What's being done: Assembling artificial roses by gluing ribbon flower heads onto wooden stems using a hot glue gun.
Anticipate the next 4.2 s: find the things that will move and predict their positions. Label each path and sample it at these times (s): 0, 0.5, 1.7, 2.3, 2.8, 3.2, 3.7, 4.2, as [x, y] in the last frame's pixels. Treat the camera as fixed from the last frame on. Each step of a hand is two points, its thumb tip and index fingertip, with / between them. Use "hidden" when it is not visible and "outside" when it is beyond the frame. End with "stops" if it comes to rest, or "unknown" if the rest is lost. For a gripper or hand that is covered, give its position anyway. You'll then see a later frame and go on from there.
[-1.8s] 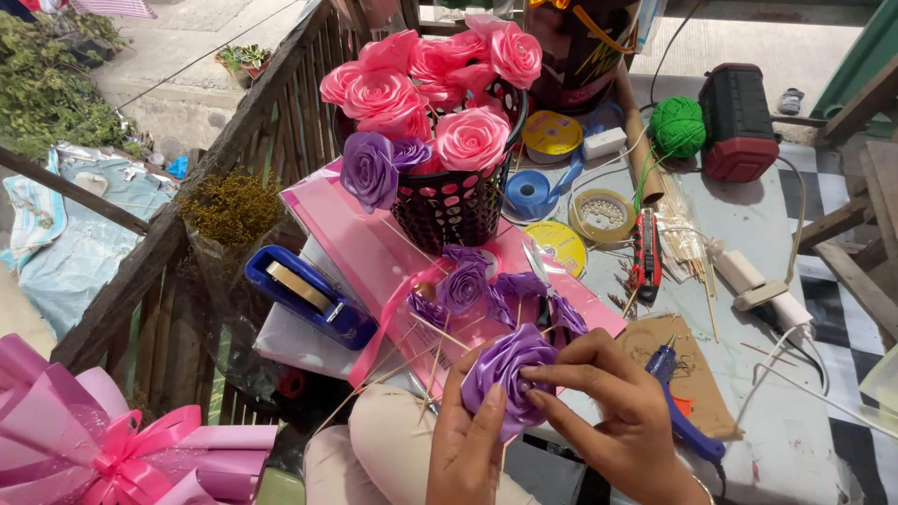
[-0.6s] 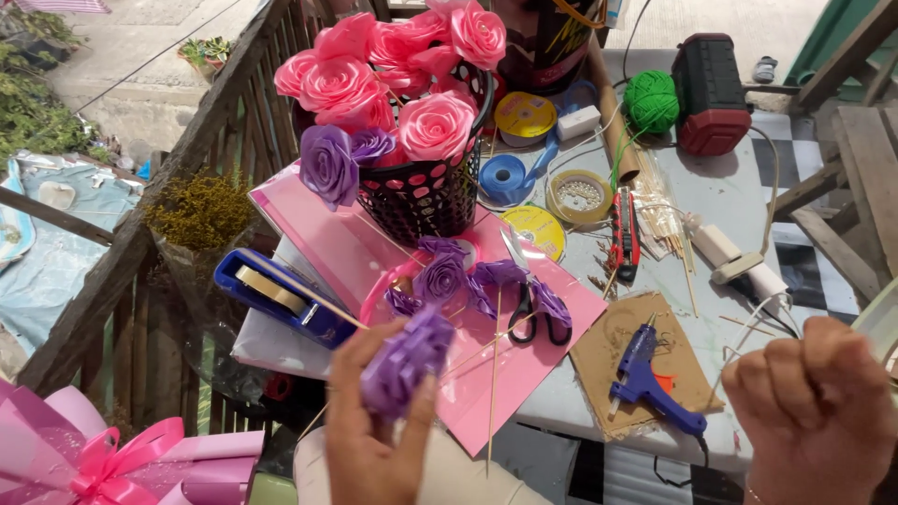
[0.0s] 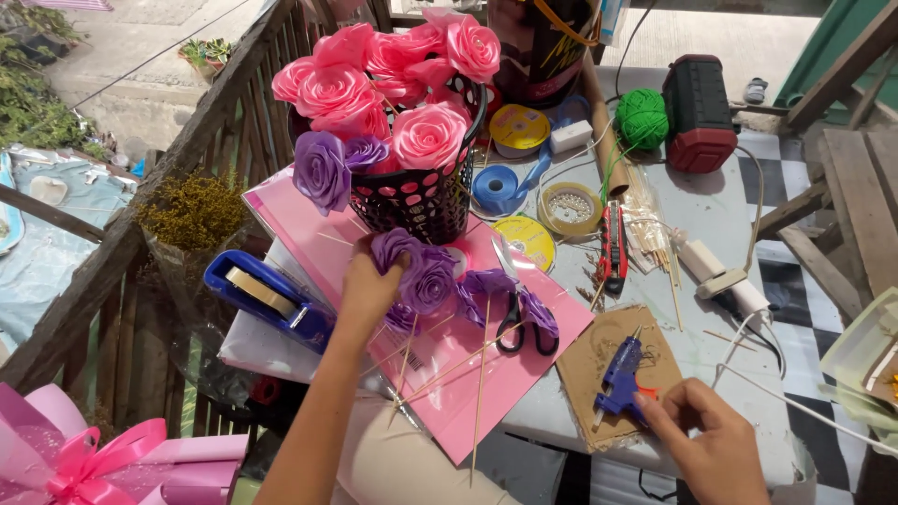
purple ribbon rose on a stick: [397, 254] [325, 375] stops
pink ribbon rose on a stick: [428, 136] [428, 136] [430, 70] [465, 165] [509, 261] outside outside outside
left hand: [405, 257]/[381, 239] [335, 175]/[325, 156] [400, 79]/[392, 49] [482, 210]/[471, 164] [531, 282]/[524, 260] outside outside outside
right hand: [642, 402]/[668, 426] [656, 416]/[656, 405] [661, 435]/[668, 400] [633, 436]/[649, 387] stops

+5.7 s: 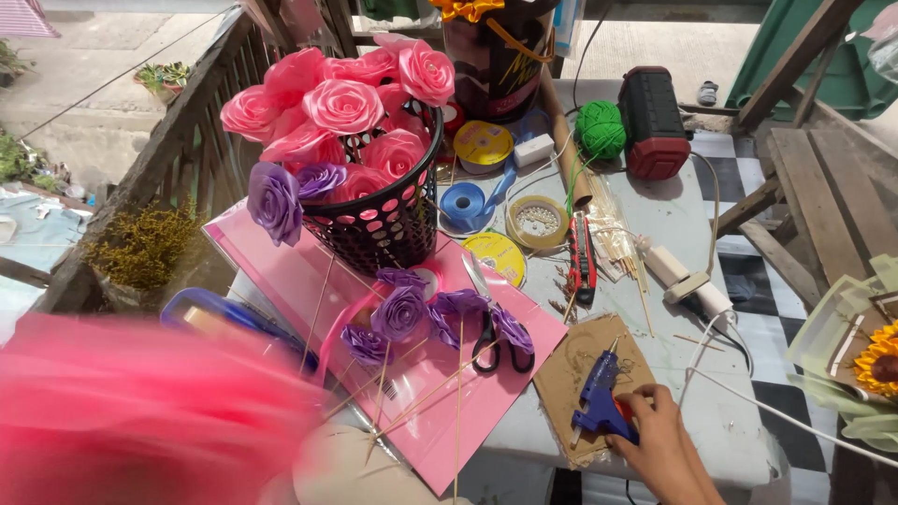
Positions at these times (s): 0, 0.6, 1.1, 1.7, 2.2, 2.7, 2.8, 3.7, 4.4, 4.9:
pink ribbon rose on a stick: hidden [480, 375] [500, 391] [478, 378] [426, 425] [431, 427] [434, 419] [449, 397] [456, 451] [476, 448]
blue hot glue gun: [600, 401] [630, 474] [591, 484] [647, 439] [569, 403] stops
small white pearl bead: hidden hidden hidden hidden hidden hidden hidden [534, 382] [572, 430] hidden
right hand: [612, 436]/[619, 396] outside/[633, 462] [590, 496]/[613, 470] [624, 430]/[654, 418] [568, 291]/[559, 286] [544, 224]/[538, 226] [538, 219]/[535, 220] [539, 389]/[522, 376] [577, 440]/[562, 418] [511, 461]/[513, 444]

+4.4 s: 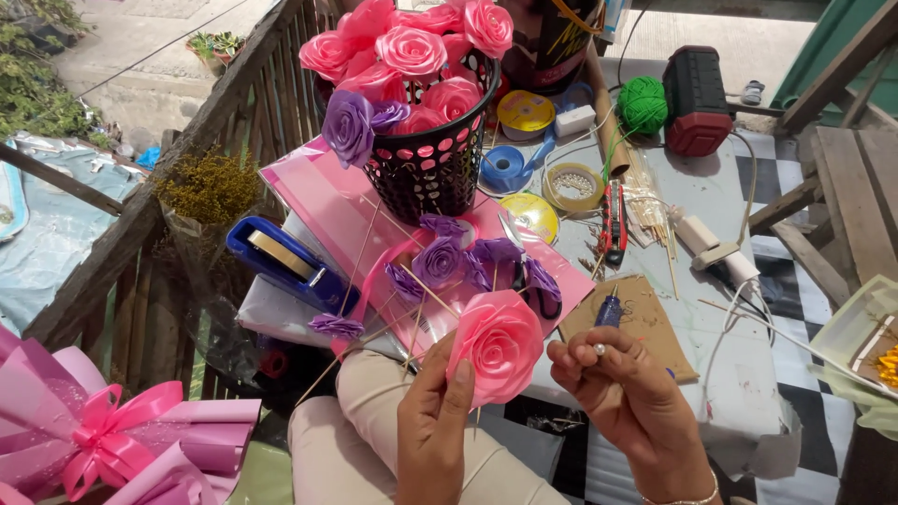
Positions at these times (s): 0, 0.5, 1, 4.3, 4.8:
purple ribbon rose on a stick: [335, 325] [335, 325] [335, 325] [489, 208] [575, 179]
pink ribbon rose on a stick: [497, 346] [506, 311] [493, 247] hidden [480, 165]
left hand: [467, 364]/[483, 326] [489, 358]/[508, 316] [496, 341]/[513, 305] unknown
right hand: [603, 357]/[590, 339] [545, 361]/[549, 342] [535, 341]/[539, 325] [440, 339]/[416, 347] [579, 302]/[561, 304]

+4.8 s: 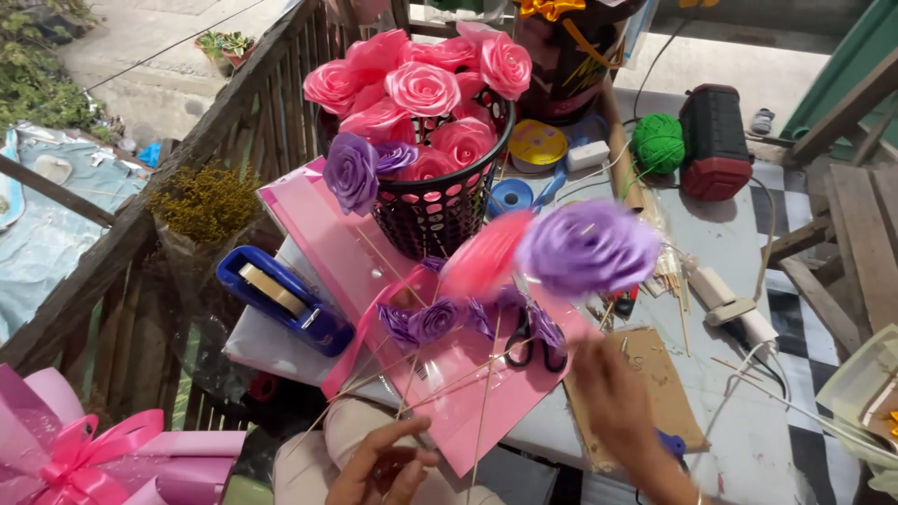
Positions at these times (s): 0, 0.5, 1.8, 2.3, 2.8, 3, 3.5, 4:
purple ribbon rose on a stick: [589, 248] [614, 165] [617, 177] stops
pink ribbon rose on a stick: [487, 257] [646, 155] [688, 166] stops
pink ribbon rose on a stick: [422, 88] [422, 88] [431, 34] [528, 166] [545, 242] [611, 298] [567, 335] [555, 344]
left hand: [418, 462]/[414, 425] [358, 465]/[362, 441] [439, 57]/[428, 58] [518, 218]/[504, 168] [563, 270]/[548, 245] [618, 319]/[612, 281] [562, 322]/[564, 298] [548, 333]/[558, 312]
right hand: [583, 353]/[564, 351] [654, 238]/[663, 229] [667, 457]/[649, 400] [624, 444]/[629, 394] [624, 446]/[640, 391] [721, 429]/[771, 424] [651, 367]/[682, 298] [628, 393]/[661, 318]

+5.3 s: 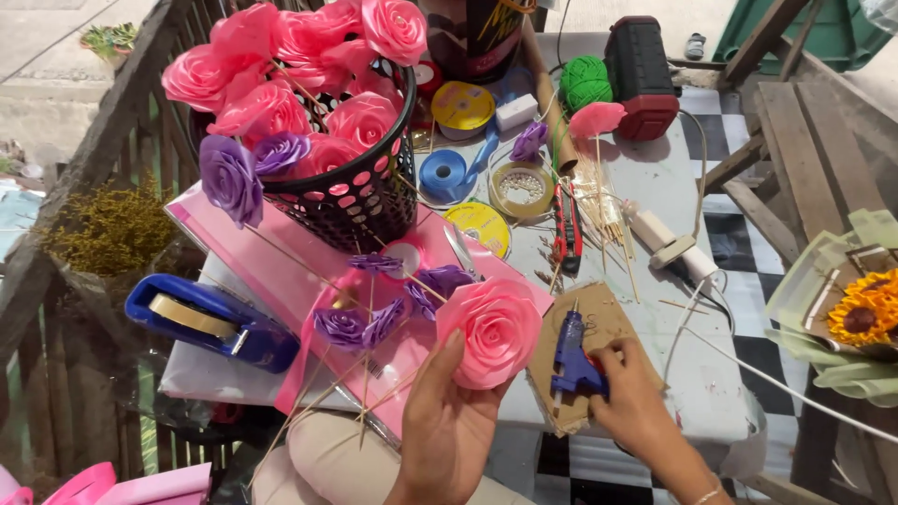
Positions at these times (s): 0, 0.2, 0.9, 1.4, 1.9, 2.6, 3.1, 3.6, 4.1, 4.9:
pink ribbon rose on a stick: [490, 331] [489, 330] [516, 335] [520, 336] [438, 339] [407, 397] [435, 386] [474, 367] [503, 392] [508, 466]
blue hot glue gun: [572, 362] [612, 344] [655, 421] [656, 400] [600, 373] [587, 364] stops
left hand: [455, 336]/[481, 299] [457, 332]/[483, 299] [490, 342]/[503, 298] [493, 343]/[507, 299] [419, 362]/[430, 304] [386, 426]/[375, 383] [412, 408]/[406, 370] [451, 378]/[452, 336] [479, 398]/[481, 347] [485, 470]/[497, 390]
right hand: [601, 397]/[593, 356] [614, 373]/[612, 351] [642, 465]/[639, 426] [669, 426]/[642, 389] [613, 411]/[615, 384] [521, 185]/[518, 188] [521, 176]/[523, 177] [556, 302]/[543, 288] [542, 402]/[542, 382] [552, 461]/[541, 442]

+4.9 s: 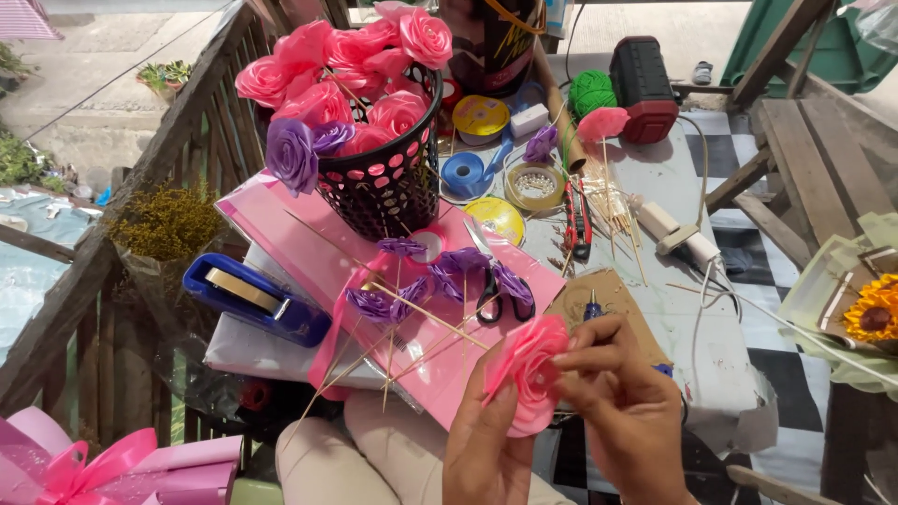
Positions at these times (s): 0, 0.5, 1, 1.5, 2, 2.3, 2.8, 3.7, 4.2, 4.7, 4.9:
pink ribbon rose on a stick: [529, 375] [514, 336] [488, 237] [526, 226] [482, 234] [479, 278] [530, 191] [490, 149] stops
pink ribbon rose on a stick: [397, 114] [397, 114] [397, 114] [397, 114] [397, 114] [397, 114] [397, 114] [397, 114] outside [467, 185] [504, 254]
blue hot glue gun: [592, 311] [592, 311] [592, 311] [592, 311] [592, 311] [592, 311] [592, 311] [597, 342] [622, 263] [652, 74] outside
small white pearl bead: hidden hidden [492, 248] [534, 233] [486, 240] hidden hidden hidden hidden hidden hidden
left hand: [509, 384]/[518, 331] [500, 347]/[511, 298] [460, 239]/[480, 216] [554, 241]/[533, 207] [521, 262]/[500, 220] [509, 264]/[539, 261] [556, 203]/[534, 200] [383, 139]/[370, 122] [353, 18]/[332, 13] unknown
right hand: [567, 379]/[557, 363] [550, 345]/[546, 336] [624, 355]/[614, 386] [573, 372]/[578, 327] [644, 361]/[644, 381] [670, 436]/[704, 458] [662, 417]/[668, 401] [615, 419]/[614, 371] [633, 373]/[631, 333] [642, 300]/[620, 294] [683, 285]/[646, 287]

